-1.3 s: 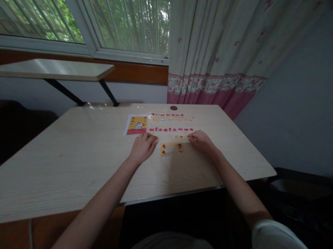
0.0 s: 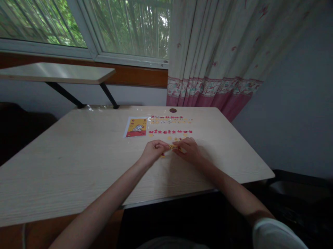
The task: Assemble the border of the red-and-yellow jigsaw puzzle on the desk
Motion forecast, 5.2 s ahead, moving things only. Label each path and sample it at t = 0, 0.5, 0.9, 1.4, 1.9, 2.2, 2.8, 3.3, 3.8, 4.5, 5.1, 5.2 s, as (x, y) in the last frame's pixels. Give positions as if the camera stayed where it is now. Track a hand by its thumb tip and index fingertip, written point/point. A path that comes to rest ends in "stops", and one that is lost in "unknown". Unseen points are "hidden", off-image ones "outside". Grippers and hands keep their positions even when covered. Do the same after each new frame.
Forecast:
yellow puzzle piece with dark marks: (170, 145) (178, 141) (180, 152) stops
yellow puzzle piece with dark stripes: (176, 139) (176, 139) (176, 139) (176, 139) (176, 139) (176, 139) (176, 139) (176, 139) (175, 138) (170, 145) (167, 147) (167, 148)
left hand: (169, 147)/(167, 147) (162, 145)/(164, 144) (169, 157)/(173, 154) (174, 162)/(179, 157) (174, 162)/(179, 158) (174, 161)/(179, 158) (160, 152)/(161, 145) (161, 153)/(162, 145) (159, 149)/(161, 144) (166, 148)/(167, 148) (165, 147)/(165, 150) (165, 148)/(165, 151)
right hand: (174, 149)/(173, 145) (180, 145)/(180, 141) (183, 155)/(182, 153) (183, 153)/(182, 151) (182, 153)/(182, 151) (182, 154)/(182, 151) (182, 153)/(179, 148) (182, 149)/(179, 146) (177, 140)/(175, 139) (171, 147)/(171, 145) (169, 150)/(168, 147) (169, 150)/(168, 147)

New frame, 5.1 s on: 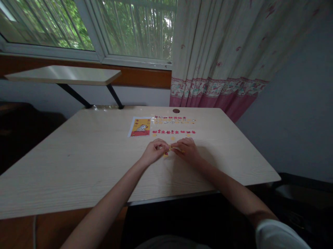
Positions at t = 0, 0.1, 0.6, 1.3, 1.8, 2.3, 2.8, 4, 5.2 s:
yellow puzzle piece with dark stripes: (170, 147) (170, 147) (166, 158) stops
left hand: (168, 147)/(168, 150) (168, 148)/(168, 150) (163, 151)/(164, 145) (163, 153)/(164, 146) (165, 155)/(165, 145) (165, 159)/(165, 145) (161, 147)/(161, 141) (153, 143)/(152, 141) (153, 143)/(152, 141)
right hand: (172, 150)/(171, 147) (172, 150)/(171, 147) (169, 161)/(169, 157) (168, 162)/(166, 160) (184, 149)/(182, 144) (185, 154)/(182, 146) (187, 139)/(186, 136) (192, 140)/(190, 138) (191, 140)/(192, 139)

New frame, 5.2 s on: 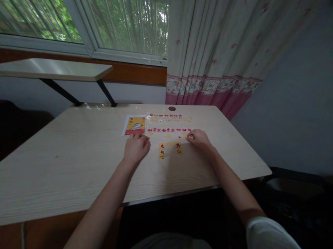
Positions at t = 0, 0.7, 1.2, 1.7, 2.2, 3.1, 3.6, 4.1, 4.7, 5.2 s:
plain yellow puzzle piece: (169, 137) (169, 137) (168, 136) (168, 136) (168, 138) (176, 144) (179, 156) stops
left hand: (148, 141)/(147, 140) (151, 142)/(151, 140) (154, 143)/(156, 142) (160, 139)/(161, 139) (167, 139)/(167, 141) (167, 144)/(167, 142) (160, 154)/(160, 145) (161, 156)/(161, 145) stops
right hand: (187, 137)/(188, 137) (167, 138)/(170, 135) (171, 139)/(168, 137) (168, 138)/(169, 136) (170, 138)/(169, 136) (179, 146)/(180, 144) (183, 158)/(182, 154) (182, 157)/(181, 156) (185, 146)/(184, 145) (181, 153)/(180, 146)

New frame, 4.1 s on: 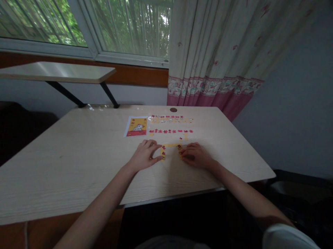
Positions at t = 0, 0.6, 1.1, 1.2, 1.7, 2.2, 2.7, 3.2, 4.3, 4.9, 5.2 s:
partly assembled yellow puzzle border: (172, 145) (172, 145) (172, 145) (172, 145) (166, 140) stops
yellow puzzle piece with dark marks: (181, 151) (181, 151) (181, 151) (181, 152) (178, 149) (175, 146) stops
yellow puzzle piece with dark stripes: (163, 158) (163, 158) (163, 158) (164, 158) (158, 151) stops
plain yellow puzzle piece: (181, 157) (181, 157) (181, 157) (181, 156) (176, 150) stops
red-and-yellow puzzle piece: (181, 138) (181, 138) (181, 138) (181, 138) (181, 138) (181, 138) (181, 138) (181, 139) (170, 148) (169, 145) (173, 143)
left hand: (162, 157)/(162, 147) (162, 158)/(163, 146) (162, 158)/(162, 146) (162, 158)/(162, 146) (158, 151)/(157, 141) (157, 144)/(156, 138) (157, 148)/(155, 139) (158, 151)/(157, 141) (167, 148)/(168, 148) (167, 146)/(167, 149) (159, 142)/(160, 142)
right hand: (184, 158)/(182, 157) (187, 147)/(186, 147) (183, 155)/(182, 148) (182, 157)/(180, 148) (176, 150)/(174, 142) (193, 133)/(193, 134) (183, 140)/(182, 137) (181, 141)/(181, 138) (172, 150)/(173, 149) (172, 148)/(171, 143) (176, 147)/(176, 144)

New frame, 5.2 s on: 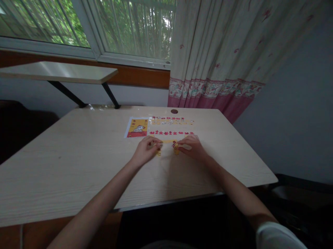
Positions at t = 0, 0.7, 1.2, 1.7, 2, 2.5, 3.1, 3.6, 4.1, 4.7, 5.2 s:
red-and-yellow puzzle piece: (174, 145) (176, 156) (176, 156) (177, 156) (176, 156) (177, 155) (177, 155) (177, 155) (177, 155) hidden hidden
plain yellow puzzle piece: (187, 138) (187, 138) (187, 138) (187, 138) (187, 138) (187, 138) (189, 139) (189, 142) (168, 142) (164, 144) (163, 143)
left hand: (160, 144)/(161, 144) (151, 144)/(151, 142) (151, 145)/(152, 143) (151, 145)/(153, 143) (152, 145)/(153, 143) (152, 145)/(154, 143) (152, 145)/(153, 143) (153, 146)/(155, 143) (161, 149)/(163, 150) (165, 150)/(165, 151) (160, 146)/(160, 147)
right hand: (177, 149)/(177, 146) (180, 158)/(178, 154) (179, 157)/(176, 157) (179, 155)/(177, 154) (178, 156)/(176, 154) (191, 139)/(189, 138) (192, 143)/(188, 141) (189, 144)/(188, 143) (169, 144)/(167, 145) (168, 144)/(165, 141) (167, 145)/(166, 143)

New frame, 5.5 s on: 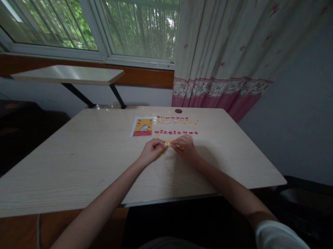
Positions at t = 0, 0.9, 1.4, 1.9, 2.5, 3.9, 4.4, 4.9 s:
yellow puzzle piece with dark stripes: (163, 153) (163, 153) (163, 153) (163, 153) (163, 153) (166, 152) (169, 149) (169, 149)
plain yellow puzzle piece: (168, 144) (165, 157) (164, 157) (165, 157) (165, 157) (166, 156) (169, 153) (169, 152)
left hand: (165, 146)/(165, 148) (162, 154)/(161, 143) (162, 154)/(161, 143) (162, 154)/(161, 143) (163, 155)/(162, 143) (166, 156)/(168, 143) (169, 152)/(171, 141) (169, 152)/(170, 140)
right hand: (171, 145)/(170, 144) (168, 157)/(168, 156) (167, 158)/(166, 157) (167, 158)/(166, 158) (167, 158)/(166, 157) (184, 153)/(180, 144) (187, 150)/(183, 141) (189, 148)/(185, 140)

